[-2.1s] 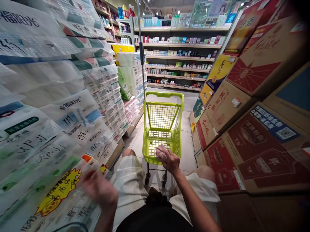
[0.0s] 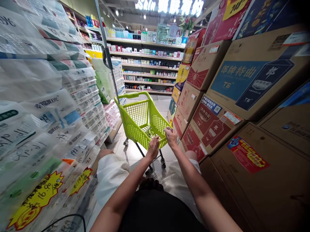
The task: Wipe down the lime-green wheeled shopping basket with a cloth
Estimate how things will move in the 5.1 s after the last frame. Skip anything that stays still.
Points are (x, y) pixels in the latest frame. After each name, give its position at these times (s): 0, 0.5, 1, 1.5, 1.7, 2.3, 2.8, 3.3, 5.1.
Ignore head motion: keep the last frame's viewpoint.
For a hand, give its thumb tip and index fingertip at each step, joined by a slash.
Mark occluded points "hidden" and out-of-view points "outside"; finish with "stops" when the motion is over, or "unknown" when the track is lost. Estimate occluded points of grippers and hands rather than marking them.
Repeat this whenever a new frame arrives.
lime-green wheeled shopping basket: (143, 121) (141, 123) (147, 125) (151, 128) (150, 126) stops
pale pink cloth: (155, 133) (153, 131) (166, 128) (143, 125) (159, 129) (152, 125) (139, 122) (171, 129) (156, 125)
left hand: (157, 142)/(160, 138) (121, 127)/(121, 126) (125, 115)/(121, 119) (131, 118)/(123, 123) (131, 118)/(122, 122) (134, 117)/(126, 122) (135, 115)/(128, 121) (133, 115)/(126, 122) (137, 118)/(131, 122)

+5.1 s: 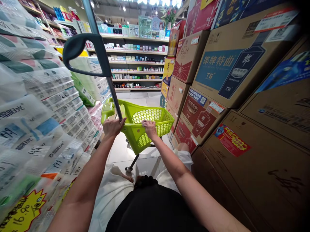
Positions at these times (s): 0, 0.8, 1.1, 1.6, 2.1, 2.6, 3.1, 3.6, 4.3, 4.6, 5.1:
pale pink cloth: (146, 124) (155, 126) (138, 126) (144, 126) (143, 131) (145, 138) (152, 123) (143, 123) (144, 134) (145, 129) (140, 114)
left hand: (124, 119)/(118, 124) (119, 119)/(113, 125) (120, 119)/(114, 125) (123, 120)/(121, 127) (120, 119)/(122, 127) (124, 120)/(126, 127) (128, 122)/(129, 128) (130, 123)/(131, 128) (124, 121)/(126, 130) (128, 121)/(130, 129) (132, 122)/(133, 129)
right hand: (148, 126)/(144, 125) (150, 125)/(149, 125) (140, 128)/(137, 127) (144, 129)/(142, 124) (139, 136)/(139, 131) (144, 137)/(143, 134) (149, 129)/(152, 124) (145, 126)/(141, 121) (138, 141)/(143, 133) (138, 136)/(144, 130) (138, 110)/(142, 103)

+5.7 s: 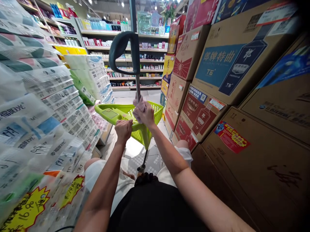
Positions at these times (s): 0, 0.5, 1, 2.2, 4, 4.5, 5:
pale pink cloth: (139, 109) (143, 120) hidden hidden (146, 123) (156, 131) hidden
left hand: (131, 121)/(132, 127) (131, 120)/(133, 126) (132, 120)/(133, 126) (135, 121)/(136, 127) (116, 115)/(117, 119) (144, 127)/(146, 124) (134, 118)/(129, 116)
right hand: (136, 109)/(139, 106) (139, 128)/(142, 119) unknown

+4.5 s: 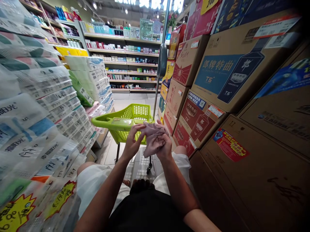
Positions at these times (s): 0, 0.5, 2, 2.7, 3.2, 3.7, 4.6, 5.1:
lime-green wheeled shopping basket: (128, 122) (128, 122) (134, 124) (134, 124) (133, 125) (132, 125) (134, 126) (135, 124)
pale pink cloth: (154, 137) hidden (159, 121) (163, 116) (152, 116) (141, 116) (153, 116) (163, 116)
left hand: (142, 133)/(144, 129) (131, 123)/(127, 120) (131, 124)/(123, 124) (133, 124)/(125, 126) (134, 133)/(125, 129) (135, 132)/(125, 132) (140, 132)/(130, 132) (142, 132)/(132, 133)

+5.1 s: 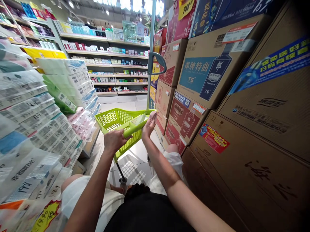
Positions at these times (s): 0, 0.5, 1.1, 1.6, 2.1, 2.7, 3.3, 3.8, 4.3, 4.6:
lime-green wheeled shopping basket: (124, 128) (124, 128) (123, 129) (123, 130) (120, 130) (118, 130) (119, 131) (118, 134) stops
pale pink cloth: (153, 117) (144, 122) (149, 112) (143, 114) (138, 119) (134, 126) (143, 128) (149, 124) (148, 126) (147, 129)
left hand: (132, 136)/(122, 137) (133, 136)/(124, 137) (136, 136)/(131, 131) (117, 128)/(122, 124) (121, 132)/(121, 127) (119, 134)/(123, 133) (123, 132)/(124, 137) (131, 134)/(131, 132) (123, 135)/(123, 136) (127, 134)/(127, 136)
right hand: (153, 117)/(153, 115) (142, 124)/(143, 118) (146, 114)/(144, 114) (141, 115)/(140, 116) (140, 120)/(138, 119) (132, 129)/(130, 131) (145, 128)/(142, 124) (151, 124)/(148, 122) (147, 128)/(143, 126) (138, 131)/(134, 128)

